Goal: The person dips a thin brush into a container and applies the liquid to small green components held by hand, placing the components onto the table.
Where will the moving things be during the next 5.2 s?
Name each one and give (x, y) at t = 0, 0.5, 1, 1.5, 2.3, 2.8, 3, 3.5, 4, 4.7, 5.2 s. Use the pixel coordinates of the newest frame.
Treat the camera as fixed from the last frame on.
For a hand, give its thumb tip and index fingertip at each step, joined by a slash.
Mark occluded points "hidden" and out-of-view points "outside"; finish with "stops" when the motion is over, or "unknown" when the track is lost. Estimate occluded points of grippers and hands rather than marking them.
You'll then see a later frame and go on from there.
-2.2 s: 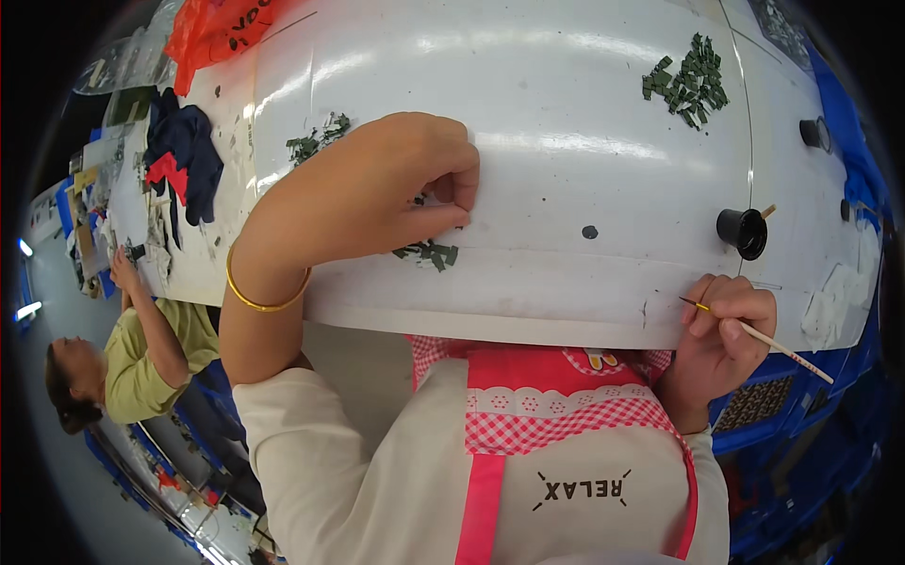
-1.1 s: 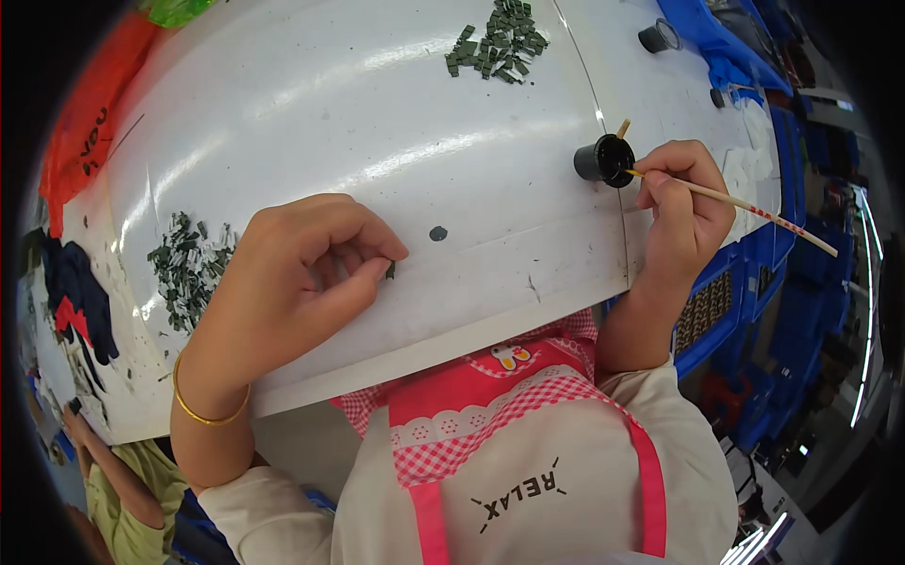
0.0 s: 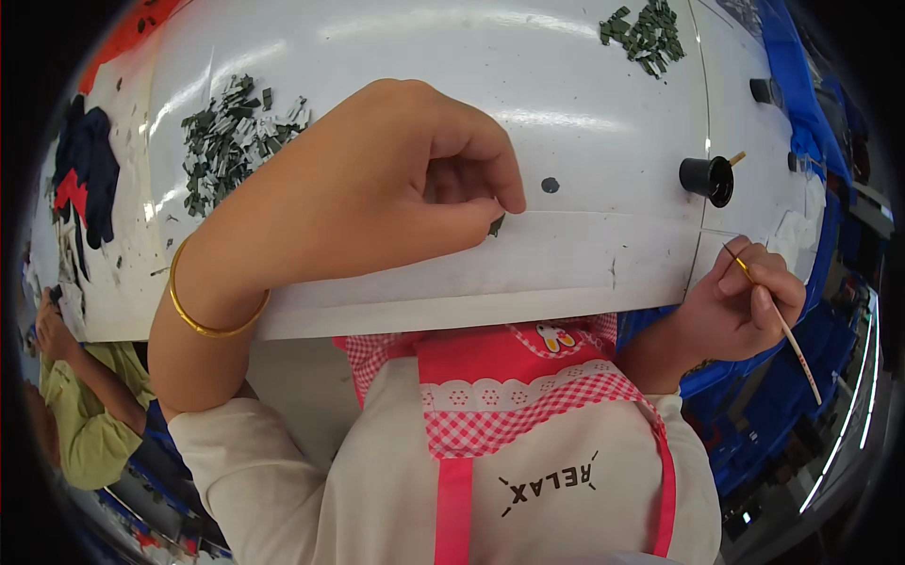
thin wooden paintbrush: (779, 318) (617, 331) (599, 332) (595, 333) (611, 326) (615, 332) (619, 332) (625, 335) (619, 339) (589, 346) (581, 350)
small green component: (496, 225) hidden hidden hidden hidden (498, 107) stops
left hand: (469, 201)/(492, 199) (467, 216)/(477, 211) (451, 216)/(458, 212) (454, 217)/(458, 210) (449, 182)/(447, 180) (430, 81)/(418, 73) (369, 176)/(353, 173) (440, 198)/(426, 185) (463, 217)/(455, 206) (459, 233)/(457, 221) (461, 235)/(458, 223)
right hand: (755, 287)/(756, 266) (549, 281)/(535, 277) (536, 283)/(528, 273) (530, 280)/(521, 271) (555, 285)/(550, 273) (547, 289)/(541, 282) (548, 287)/(542, 281) (559, 295)/(550, 283) (567, 305)/(553, 293) (525, 301)/(514, 291) (525, 304)/(505, 288)

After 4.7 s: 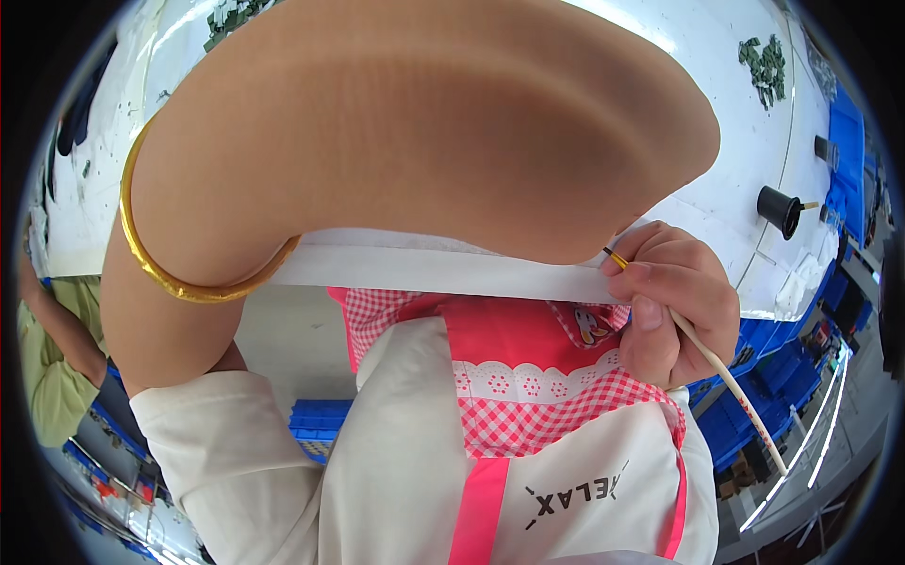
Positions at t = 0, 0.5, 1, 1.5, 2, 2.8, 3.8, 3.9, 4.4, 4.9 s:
thin wooden paintbrush: (706, 352) (705, 355) (709, 359) (709, 357) (709, 357) (714, 356) (727, 367) (728, 367) (836, 318) (830, 298)
left hand: (599, 190)/(583, 174) (596, 192)/(581, 176) (599, 190)/(588, 177) (594, 189)/(584, 177) (594, 189)/(588, 179) (604, 189)/(599, 177) (503, 115)/(478, 95) (517, 90)/(519, 84) (503, 111)/(517, 81) (558, 149)/(582, 152)
right hand: (637, 287)/(636, 274) (645, 292)/(631, 269) (648, 295)/(635, 269) (648, 290)/(633, 271) (651, 290)/(634, 269) (647, 290)/(646, 279) (671, 314)/(676, 302) (678, 319)/(688, 307) (821, 268)/(819, 250) (801, 240)/(795, 233)

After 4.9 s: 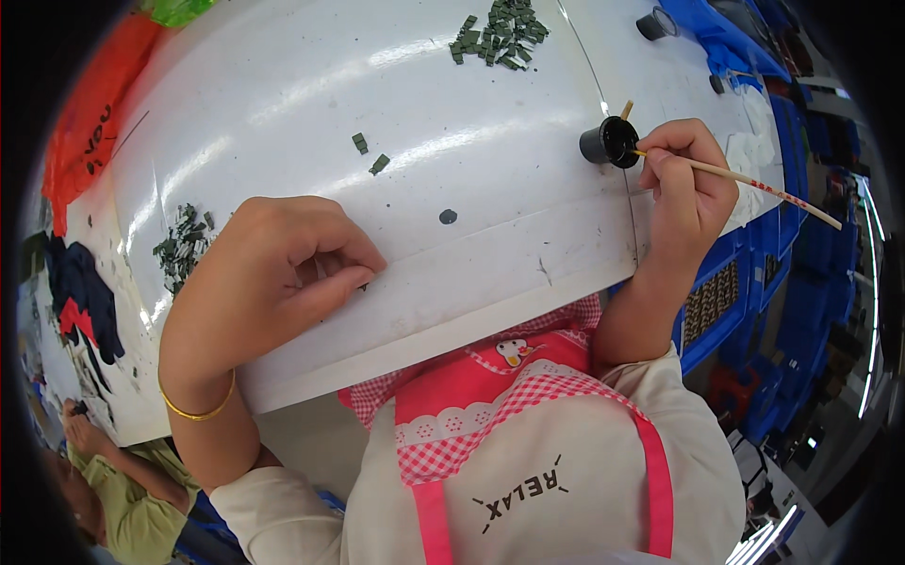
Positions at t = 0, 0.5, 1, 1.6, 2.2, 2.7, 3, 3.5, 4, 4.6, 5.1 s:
thin wooden paintbrush: (735, 177) (742, 188) (543, 365) (508, 359) (503, 355) (512, 355) (515, 353) (528, 353) (529, 354) (525, 354) (510, 361)
small green component: (363, 285) (380, 277) (419, 300) hidden hidden hidden hidden (335, 149) stops
left hand: (347, 276)/(362, 266) (358, 272)/(372, 265) (378, 282)/(390, 280) (377, 283)/(384, 277) (383, 270)/(389, 265) (368, 274)/(373, 266) (305, 192)/(313, 187) (295, 251)/(293, 241) (287, 295)/(280, 298) (340, 283)/(337, 286) unknown
right hand: (660, 149)/(648, 148) (672, 157)/(660, 152) (482, 337)/(467, 336) (449, 324)/(433, 321) (447, 325)/(430, 319) (456, 324)/(439, 319) (462, 328)/(441, 326) (470, 327)/(448, 325) (473, 329)/(447, 328) (471, 329)/(453, 328) (466, 333)/(448, 335)

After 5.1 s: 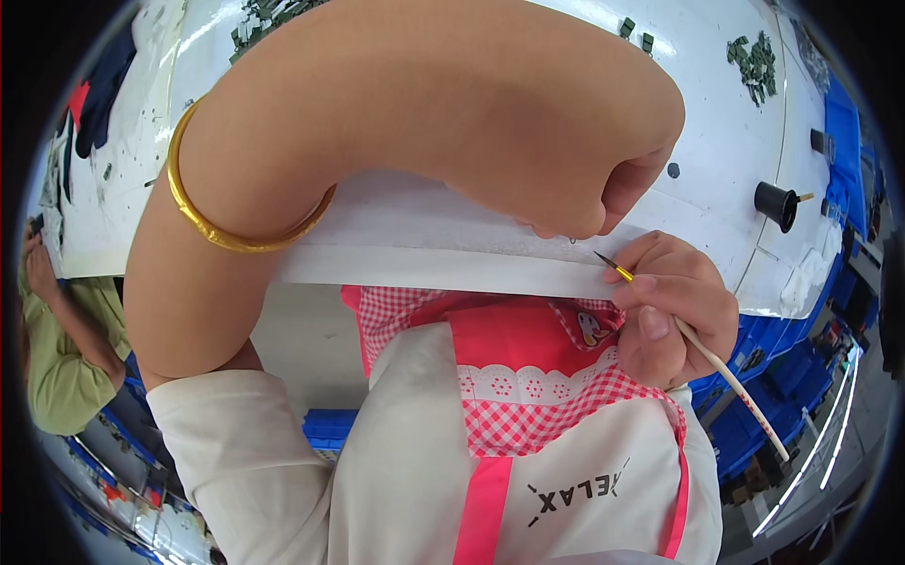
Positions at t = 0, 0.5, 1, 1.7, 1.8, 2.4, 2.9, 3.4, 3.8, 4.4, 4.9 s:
thin wooden paintbrush: (701, 347) (695, 347) (696, 345) (697, 344) (696, 346) (710, 343) (707, 353) (837, 367) (830, 298) (827, 289) (819, 344)
small green component: hidden hidden hidden hidden hidden hidden hidden hidden hidden (643, 177) (677, 201)
right hand: (644, 295)/(649, 291) (615, 278)/(624, 276) (614, 278)/(621, 272) (615, 277)/(623, 271) (614, 278)/(621, 272) (641, 286)/(648, 281) (625, 286)/(626, 279) (834, 338)/(844, 310) (805, 245)/(801, 233) (797, 234)/(791, 225) (804, 291)/(807, 273)

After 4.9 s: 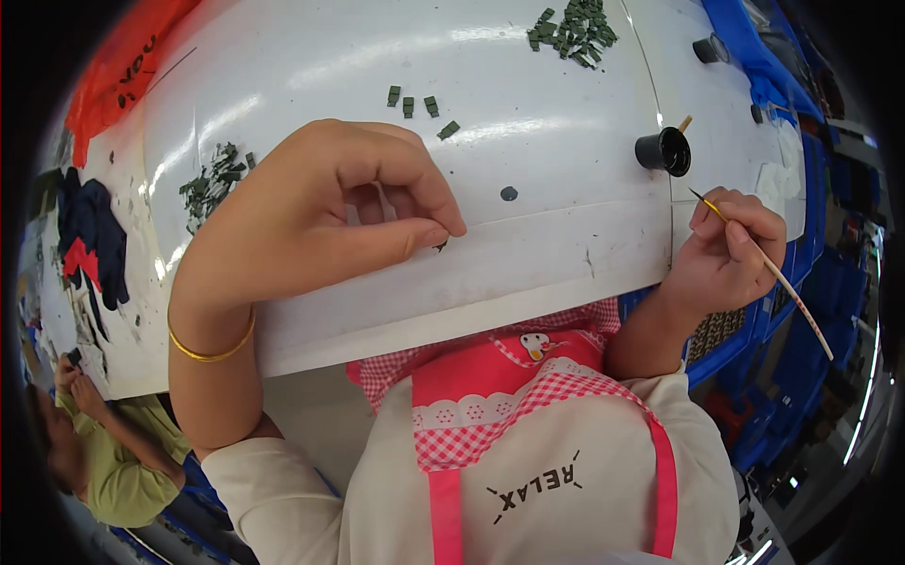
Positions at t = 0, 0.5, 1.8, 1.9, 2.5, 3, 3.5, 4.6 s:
thin wooden paintbrush: (772, 268) (581, 326) (557, 325) (552, 324) (581, 324) (585, 326) (589, 331) (570, 339)
small green component: (441, 244) hidden hidden hidden hidden (392, 82) stops
left hand: (425, 230)/(440, 227) (423, 259)/(430, 252) (439, 258)/(451, 248) (427, 259)/(440, 249) (351, 84)/(365, 75) (316, 259)/(316, 242) (357, 230)/(353, 228) (418, 273)/(425, 266)
right hand: (730, 221)/(723, 201) (513, 297)/(502, 291) (493, 290)/(481, 284) (491, 290)/(479, 285) (508, 290)/(492, 285) (509, 292)/(497, 290) (516, 297)/(503, 294) (497, 303)/(486, 300)

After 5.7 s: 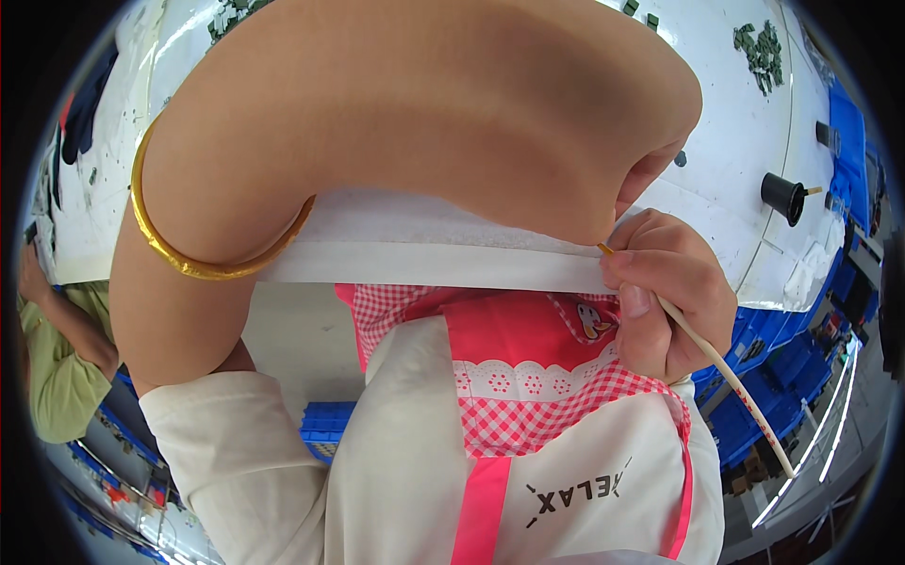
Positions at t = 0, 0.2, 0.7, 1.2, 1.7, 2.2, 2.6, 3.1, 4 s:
thin wooden paintbrush: (703, 346) (704, 347) (703, 344) (717, 344) (723, 348) (743, 374) (842, 307) (839, 308) (834, 309)
small green component: hidden hidden hidden hidden hidden hidden hidden outside (612, 90)
left hand: (593, 197)/(591, 189) (594, 200)/(594, 189) (592, 180)/(592, 171) outside outside (476, 6)/outside (431, 31)/(438, 4) outside (604, 76)/(601, 59)
right hand: (615, 274)/(625, 271) (617, 274)/(627, 271) (615, 272)/(623, 266) (641, 276)/(646, 270) (650, 284)/(654, 277) (686, 323)/(697, 316) (822, 254)/(819, 239) unknown

